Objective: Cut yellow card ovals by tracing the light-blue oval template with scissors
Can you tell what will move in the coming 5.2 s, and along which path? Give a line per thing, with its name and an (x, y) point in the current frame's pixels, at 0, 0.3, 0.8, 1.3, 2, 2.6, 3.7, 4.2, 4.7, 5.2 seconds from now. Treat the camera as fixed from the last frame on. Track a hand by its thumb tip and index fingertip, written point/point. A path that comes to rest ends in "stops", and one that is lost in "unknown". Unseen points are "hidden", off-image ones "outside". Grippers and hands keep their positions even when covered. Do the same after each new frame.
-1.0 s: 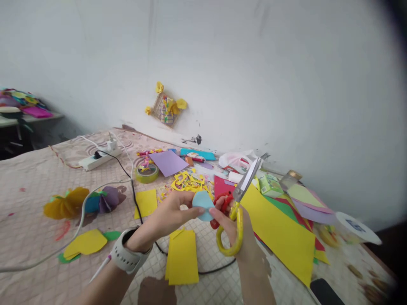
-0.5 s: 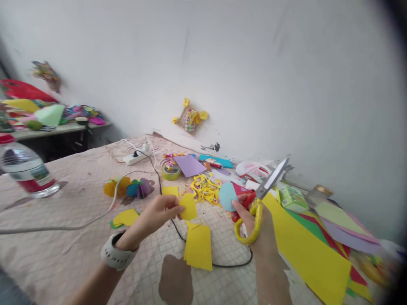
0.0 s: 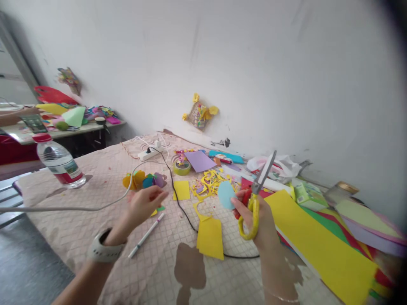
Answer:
scissors with red and yellow handles: (253, 197) (245, 196) (224, 204) (234, 200) stops
light-blue oval template: (226, 195) (219, 195) (205, 199) (194, 202) (194, 202) hidden hidden hidden hidden hidden
yellow card rectangle: (211, 237) (211, 237) (211, 237) (211, 237) (209, 235) (209, 223) (221, 191) (231, 192) (228, 195) (229, 197)
cut yellow card oval: (168, 203) (148, 206) stops
right hand: (230, 197)/(235, 199) (225, 197)/(228, 200) (222, 212)/(224, 215) (218, 218)/(217, 212) (218, 223)/(213, 226) (215, 209)/(218, 213) (226, 194)/(226, 200) (236, 191)/(237, 194) (234, 192)/(235, 200) (236, 192)/(236, 198)

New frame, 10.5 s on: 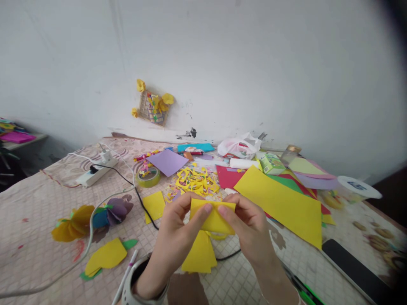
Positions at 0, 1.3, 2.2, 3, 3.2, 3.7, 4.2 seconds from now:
yellow card rectangle: (212, 216) (205, 218) (210, 205) (209, 203) (203, 205) (214, 225) (261, 208)
left hand: (212, 205)/(210, 211) (210, 206)/(201, 215) (210, 202)/(207, 204) (194, 190)/(193, 195) (191, 192)/(190, 197) (213, 205)/(212, 216) (214, 209)/(211, 219)
right hand: (219, 206)/(224, 217) (214, 213)/(222, 224) (223, 203)/(225, 212) (219, 203)/(222, 212) (214, 205)/(217, 213) (220, 205)/(222, 212) (264, 193)/(262, 196)

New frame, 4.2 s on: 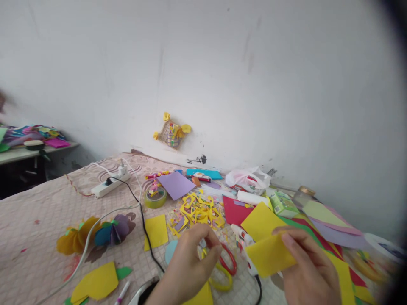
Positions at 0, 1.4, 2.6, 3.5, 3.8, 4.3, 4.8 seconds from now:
light-blue oval template: (171, 251) (171, 251) (210, 249) (196, 215) (215, 231) (220, 256) (228, 258)
yellow card rectangle: (272, 254) (184, 215) (208, 236) (192, 225) (216, 236) (225, 255) (229, 253)
left hand: (221, 245)/(217, 257) (172, 209)/(170, 218) (206, 231)/(205, 240) (188, 211)/(187, 216) (207, 224)/(205, 230) (216, 238)/(214, 239) (219, 248)/(218, 245)
right hand: (275, 237)/(273, 239) (180, 255)/(184, 260) (210, 246)/(218, 256) (208, 234)/(208, 234) (222, 225)/(218, 224) (221, 243)/(222, 240) (227, 238)/(226, 238)

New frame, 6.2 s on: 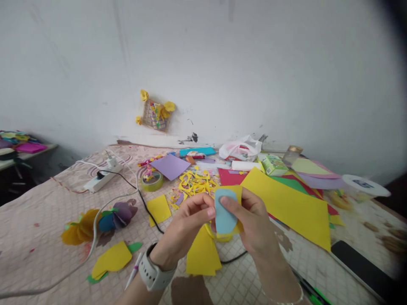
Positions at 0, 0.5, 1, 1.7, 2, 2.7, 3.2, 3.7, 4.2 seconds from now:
light-blue oval template: (225, 211) (230, 206) (224, 209) (222, 209) (225, 208) (225, 203) (218, 200) stops
yellow card rectangle: (230, 208) (234, 204) (229, 207) (226, 206) (228, 204) (229, 206) (221, 204) stops
left hand: (217, 209)/(214, 216) (224, 219)/(218, 220) (220, 213)/(212, 219) (221, 211)/(211, 218) (227, 217)/(216, 221) (217, 211)/(210, 219) (216, 204)/(212, 215) stops

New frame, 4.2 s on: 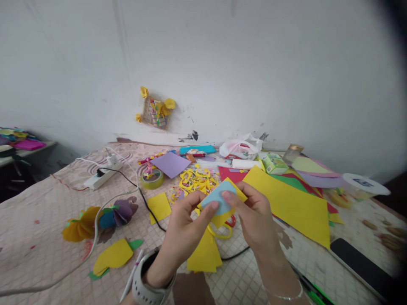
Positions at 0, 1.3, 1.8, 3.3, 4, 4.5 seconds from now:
scissors with red and yellow handles: (219, 227) (219, 227) (219, 227) (219, 227) (219, 227) (211, 214)
light-blue oval template: (219, 198) (220, 205) (216, 218) (217, 209) (193, 192) (170, 183)
yellow card rectangle: (223, 202) (226, 209) (223, 222) (217, 203) (192, 188) (168, 180)
left hand: (218, 202)/(211, 215) (209, 204)/(204, 221) (215, 211)/(210, 218) (220, 210)/(221, 213) (205, 193)/(203, 191) (180, 182)/(176, 190)
right hand: (222, 191)/(228, 198) (221, 195)/(227, 201) (216, 201)/(224, 207) (215, 201)/(215, 198) (215, 192)/(212, 201) (213, 217)/(217, 214)

